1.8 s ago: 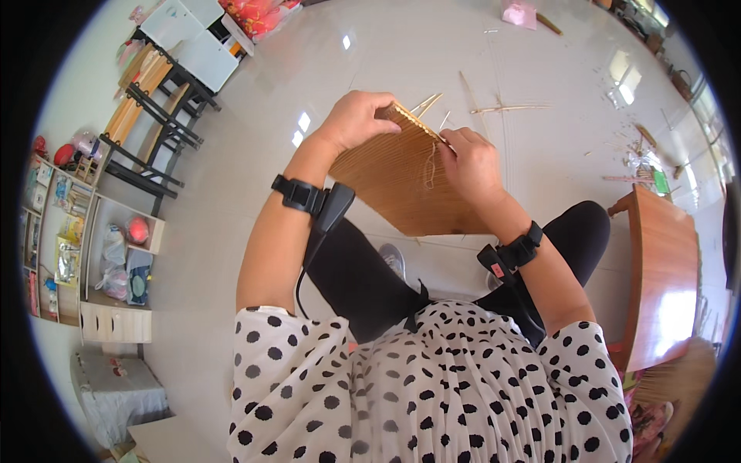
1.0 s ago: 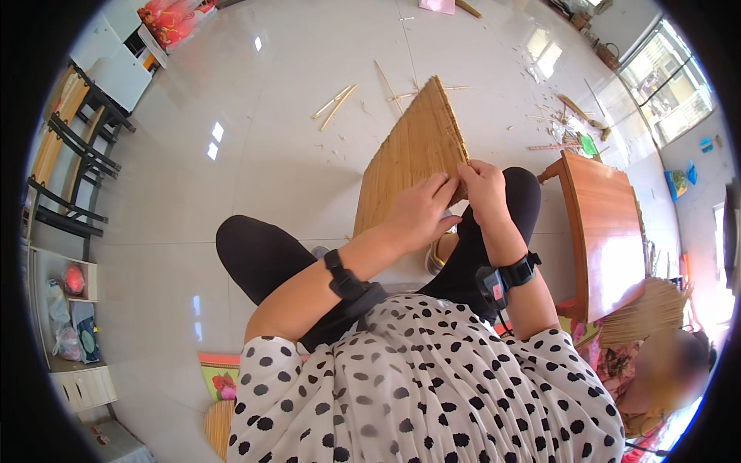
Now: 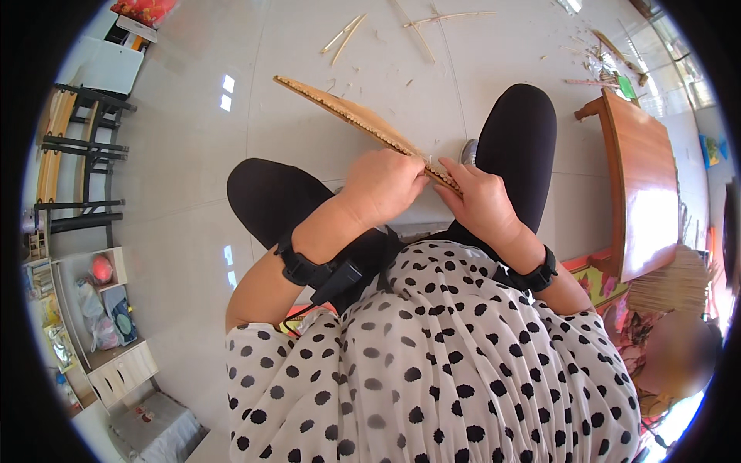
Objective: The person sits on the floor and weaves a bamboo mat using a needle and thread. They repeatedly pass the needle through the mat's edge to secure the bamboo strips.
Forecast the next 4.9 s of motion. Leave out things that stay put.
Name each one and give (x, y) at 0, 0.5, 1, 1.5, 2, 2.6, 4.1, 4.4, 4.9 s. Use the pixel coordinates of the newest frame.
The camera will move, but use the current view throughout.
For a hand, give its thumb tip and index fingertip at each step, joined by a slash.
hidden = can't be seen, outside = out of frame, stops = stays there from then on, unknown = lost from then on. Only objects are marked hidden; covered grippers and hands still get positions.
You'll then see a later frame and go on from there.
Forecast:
bamboo mat: (365, 125) (352, 128) (403, 123) (412, 110) (398, 115) (377, 89) (409, 95) (396, 106) (401, 116)
needle with white thread: (426, 166) (425, 176) (470, 128) (461, 130) (452, 131) hidden (399, 158) (368, 191) (355, 219)
crumpled white cloth: hidden hidden (299, 329) (319, 320) (246, 278) (425, 130) (369, 207) (315, 246) (300, 327)
left hand: (422, 178)/(412, 178) (420, 190)/(408, 193) (230, 258)/(224, 258) (329, 318)/(326, 315) (250, 290)/(246, 283) (400, 135)/(404, 126) (349, 218)/(341, 219) (292, 266)/(286, 264) (283, 318)/(270, 304)
right hand: (443, 187)/(442, 165) (432, 178)/(437, 166) (477, 133)/(482, 122) (485, 106)/(491, 94) (464, 134)/(467, 127) (440, 152)/(452, 150) (455, 139)/(464, 134) (454, 131)/(461, 128) (466, 126)/(471, 115)

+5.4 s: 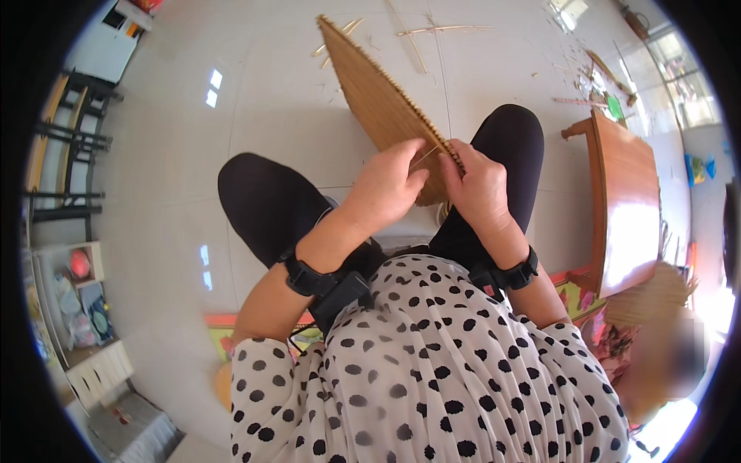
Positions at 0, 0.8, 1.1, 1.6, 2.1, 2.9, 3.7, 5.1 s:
bamboo mat: (384, 106) (402, 123) (394, 110) (402, 138) (392, 130) (391, 110) stops
needle with white thread: (425, 155) hidden hidden (319, 249) (314, 243) (450, 142) (463, 144) (461, 138)
left hand: (418, 170)/(420, 144) (385, 202)/(410, 192) (401, 185)/(419, 174) (267, 233)/(266, 214) (281, 283)/(276, 281) (421, 157)/(422, 159) (449, 157)/(441, 153) (444, 149)/(449, 144)
right hand: (444, 157)/(451, 146) (439, 208)/(439, 172) (448, 181)/(448, 153) (461, 148)/(462, 132) (451, 146)/(456, 133) (467, 143)/(473, 130) (475, 144)/(479, 132) (475, 145)/(477, 134)

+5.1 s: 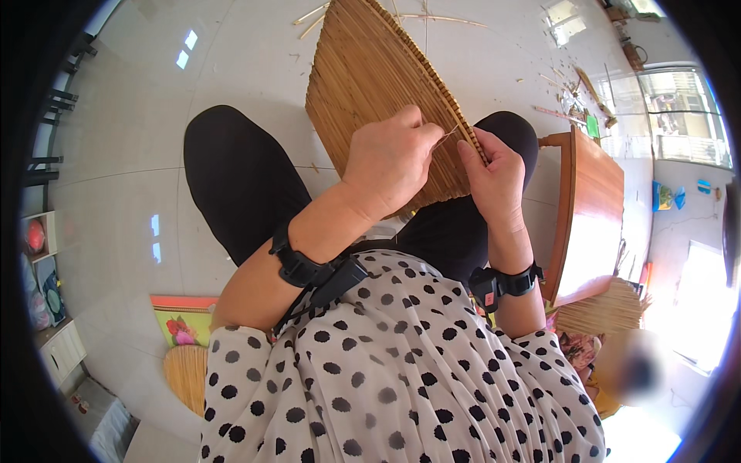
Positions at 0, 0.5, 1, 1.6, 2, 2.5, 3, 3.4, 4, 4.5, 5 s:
bamboo mat: (373, 93) (374, 92) (373, 93) (373, 93) (373, 93) (363, 107) (340, 117) (329, 130) (323, 137) (317, 140) (315, 144)
needle with white thread: (448, 134) (449, 131) (449, 130) (447, 131) (446, 131) (411, 164) (341, 202) (320, 217) (316, 226) (321, 226) (321, 228)
left hand: (427, 143)/(434, 139) (425, 141)/(433, 136) (424, 142)/(433, 137) (421, 143)/(430, 138) (421, 142)/(429, 137) (394, 172)/(401, 165) (330, 206)/(325, 205) (307, 231)/(307, 231) (296, 241)/(302, 231) (302, 238)/(311, 227) (312, 233)/(316, 225)
right hand: (460, 143)/(463, 131) (459, 144)/(462, 132) (458, 146)/(462, 133) (456, 145)/(459, 132) (456, 145)/(458, 132) (421, 183)/(427, 159) (380, 247)/(376, 189) (375, 247)/(366, 195) (373, 259)/(358, 200) (369, 267)/(350, 209) (365, 271)/(346, 213)

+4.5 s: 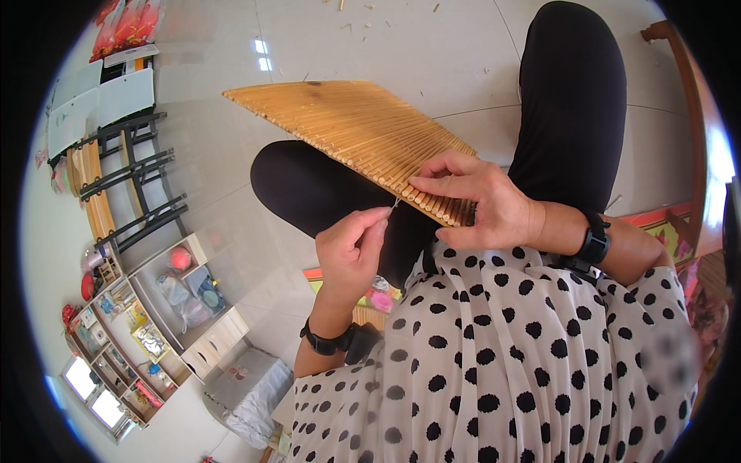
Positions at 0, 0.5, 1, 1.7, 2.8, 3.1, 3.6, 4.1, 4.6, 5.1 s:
bamboo mat: (359, 133) (358, 137) (358, 140) (361, 147) (371, 141) (377, 129) outside (460, 20) (452, 25) (499, 71)
needle with white thread: (395, 205) (395, 207) (393, 210) (382, 205) (421, 164) (429, 114) outside (454, 30) (409, 26) (353, 29)
left hand: (380, 219)/(384, 209) (386, 214)/(389, 206) (384, 213)/(383, 209) (384, 203)/(375, 201) (345, 172)/(351, 147) (356, 130)/(356, 127) (439, 28)/(412, 37) (514, 102)/(491, 46) (470, 37)/(484, 41) (293, 58)/(318, 48)
right hand: (447, 235)/(415, 184) (444, 240)/(411, 189) (438, 235)/(411, 188) (434, 240)/(406, 194) (435, 220)/(420, 174) (460, 185)/(464, 132) (447, 57)/(452, 9) (484, 33)/(506, 26) (485, 35)/(509, 39) (542, 15)/(559, 23)

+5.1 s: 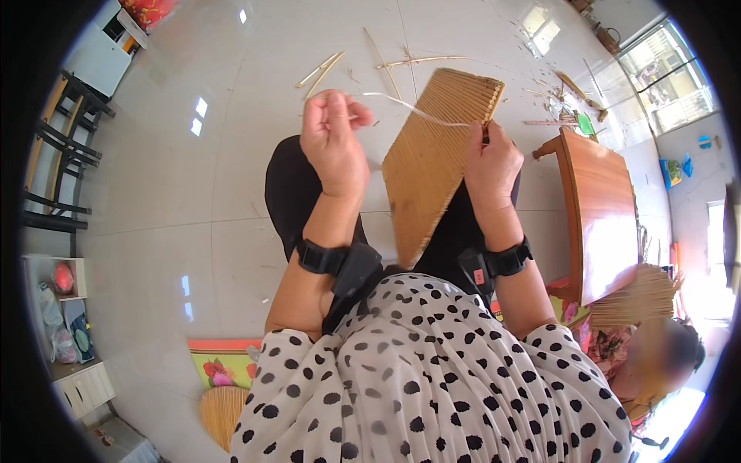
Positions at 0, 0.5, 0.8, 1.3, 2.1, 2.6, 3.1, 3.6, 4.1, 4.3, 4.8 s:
bamboo mat: (434, 160) (425, 149) (421, 145) (419, 135) (426, 124) (426, 123) (427, 124) (423, 122) (402, 106) (394, 108) (397, 111)
needle with white thread: (376, 97) (241, 122) (228, 136) (329, 140) (444, 143) (446, 143) (445, 143) (436, 143) (392, 151) (362, 163) (355, 166)
left hand: (331, 95)/(345, 99) (184, 100)/(196, 103) (164, 122)/(177, 122) (282, 106)/(290, 109) (419, 157)/(428, 144) (421, 159)/(428, 146) (421, 158)/(427, 145) (403, 151)/(416, 139) (369, 153)/(381, 143) (344, 164)/(355, 154) (337, 164)/(349, 154)
right hand: (473, 125)/(481, 132) (450, 134)/(462, 118) (441, 135)/(453, 119) (448, 146)/(462, 129) (464, 153)/(470, 144) (459, 156)/(468, 145) (458, 156)/(470, 145) (448, 158)/(459, 144) (403, 162)/(422, 138) (384, 169)/(405, 141) (387, 171)/(405, 143)

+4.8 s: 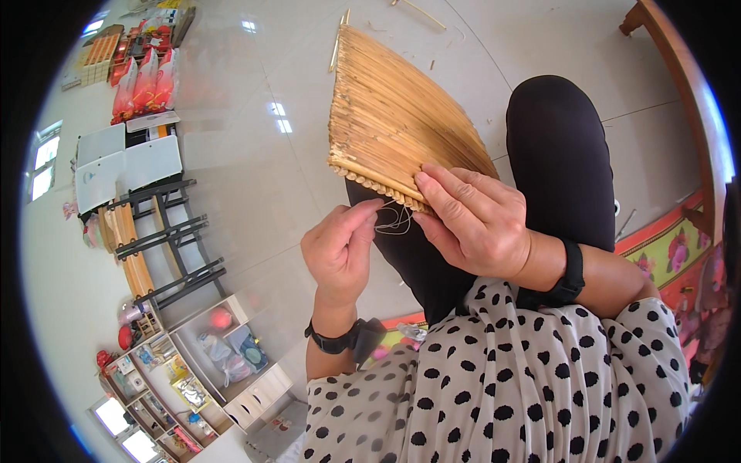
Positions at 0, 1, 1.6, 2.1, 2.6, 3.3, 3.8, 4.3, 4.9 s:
bamboo mat: (396, 122) (402, 106) (417, 117) (441, 103) (439, 101) (429, 102) (421, 103) (382, 118) (391, 116)
needle with white thread: (390, 208) (428, 175) (444, 166) (443, 155) (468, 150) (467, 151) (451, 157) (405, 187) (401, 194)
left hand: (371, 215)/(375, 202) (418, 175)/(417, 172) (423, 177)/(425, 172) (415, 180)/(415, 168) (444, 173)/(442, 157) (445, 179)/(439, 172) (424, 183)/(425, 168) (385, 202)/(387, 189) (382, 203)/(387, 187)
right hand: (425, 208)/(424, 172) (436, 180)/(450, 146) (454, 162)/(464, 145) (507, 129)/(515, 112) (509, 133)/(514, 111) unknown

